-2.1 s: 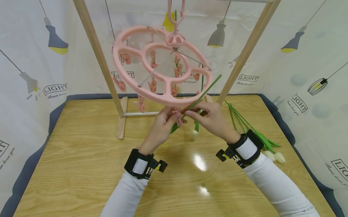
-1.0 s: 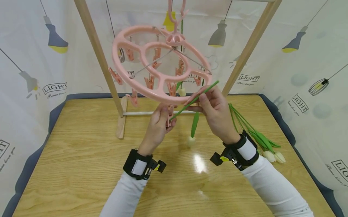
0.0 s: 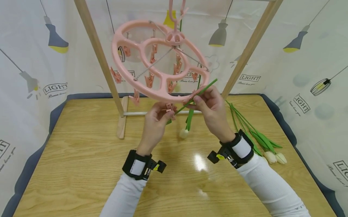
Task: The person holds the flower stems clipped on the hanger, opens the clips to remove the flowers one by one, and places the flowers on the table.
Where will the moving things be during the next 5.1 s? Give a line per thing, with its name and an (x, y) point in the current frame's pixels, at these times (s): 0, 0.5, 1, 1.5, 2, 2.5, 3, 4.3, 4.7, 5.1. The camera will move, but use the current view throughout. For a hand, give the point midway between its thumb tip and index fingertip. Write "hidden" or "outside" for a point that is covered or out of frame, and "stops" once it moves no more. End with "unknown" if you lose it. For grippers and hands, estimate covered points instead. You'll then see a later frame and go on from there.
yellow tulip: (182, 108) (181, 107) hidden hidden (224, 102) (239, 103) (254, 102) (282, 104) (289, 111) (269, 94)
left hand: (174, 108) (173, 107) (173, 109) (170, 110) (165, 110) (158, 107) (154, 105) stops
right hand: (193, 96) (193, 96) (203, 92) (220, 84) (235, 79) (251, 75) (264, 74) (286, 70) (279, 79) (266, 93)

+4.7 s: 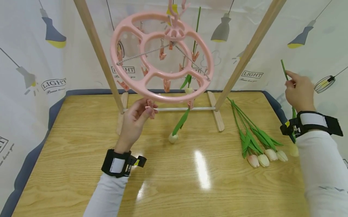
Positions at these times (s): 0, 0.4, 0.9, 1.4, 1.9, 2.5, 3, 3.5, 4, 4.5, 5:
yellow tulip: (294, 111) (273, 92) (260, 96) (256, 107) (253, 111) (248, 119) (263, 131) stops
left hand: (155, 103) (155, 104) (155, 104) (155, 105) (155, 104) (155, 104) (155, 104) (153, 102) (152, 100) (150, 97) (159, 106)
right hand: (283, 77) (269, 90) (258, 98) (254, 109) (250, 112) (246, 117) (245, 118) (236, 113) (207, 110) (193, 98) (190, 102)

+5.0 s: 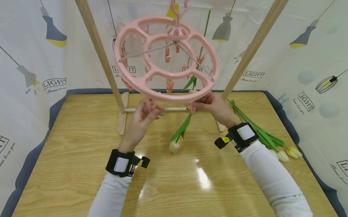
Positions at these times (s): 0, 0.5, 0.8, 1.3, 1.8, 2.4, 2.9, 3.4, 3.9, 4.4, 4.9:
white tulip: (189, 115) (179, 117) (183, 111) (185, 108) (186, 110) (185, 111) stops
left hand: (160, 106) (183, 109) (179, 109) (179, 109) (181, 110) (182, 108) (178, 109) (179, 109) (180, 109) (178, 108) (175, 107)
right hand: (191, 102) (183, 108) (184, 103) (196, 92) (201, 90) (194, 100) (193, 99) (198, 100) (197, 103) (194, 103) (193, 103)

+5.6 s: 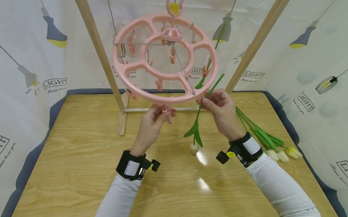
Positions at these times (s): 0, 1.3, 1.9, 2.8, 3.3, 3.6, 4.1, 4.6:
white tulip: (199, 112) (242, 103) (267, 102) (278, 111) (268, 116) (260, 118) (254, 111) (247, 112)
left hand: (171, 111) (156, 106) (153, 105) stops
right hand: (205, 98) (247, 79) (267, 77) (269, 87) (255, 94) (249, 96) (245, 103) (241, 109)

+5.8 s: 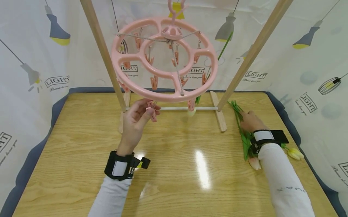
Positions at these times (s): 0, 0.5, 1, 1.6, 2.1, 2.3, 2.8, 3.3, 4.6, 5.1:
white tulip: (248, 124) (264, 136) stops
white tulip: (210, 74) (210, 74) (210, 74) (211, 84) (213, 90) (209, 94) (200, 100) (190, 107) (185, 107) (184, 108)
left hand: (156, 104) (155, 103) (151, 101) (153, 103) (171, 110) (179, 115) (185, 117) (183, 107) (180, 102) (180, 101)
right hand: (239, 116) (232, 117) (207, 93) (204, 85) (203, 94) (200, 98) (192, 106) (183, 111) (202, 94) (198, 90)

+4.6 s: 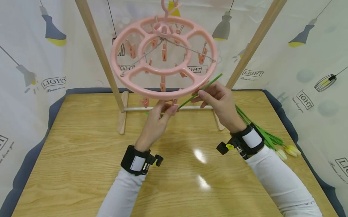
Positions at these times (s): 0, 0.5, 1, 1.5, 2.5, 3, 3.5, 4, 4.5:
white tulip: (182, 105) (180, 107) (178, 108) (177, 108) (175, 106) (176, 107) (188, 107) (208, 101) (227, 91)
left hand: (177, 101) (177, 100) (178, 101) (176, 101) (173, 101) (174, 101) (174, 102) (170, 99) (169, 97)
right hand: (199, 93) (195, 89) (194, 90) (189, 95) (185, 98) (186, 98) (195, 95) (211, 86) (228, 78)

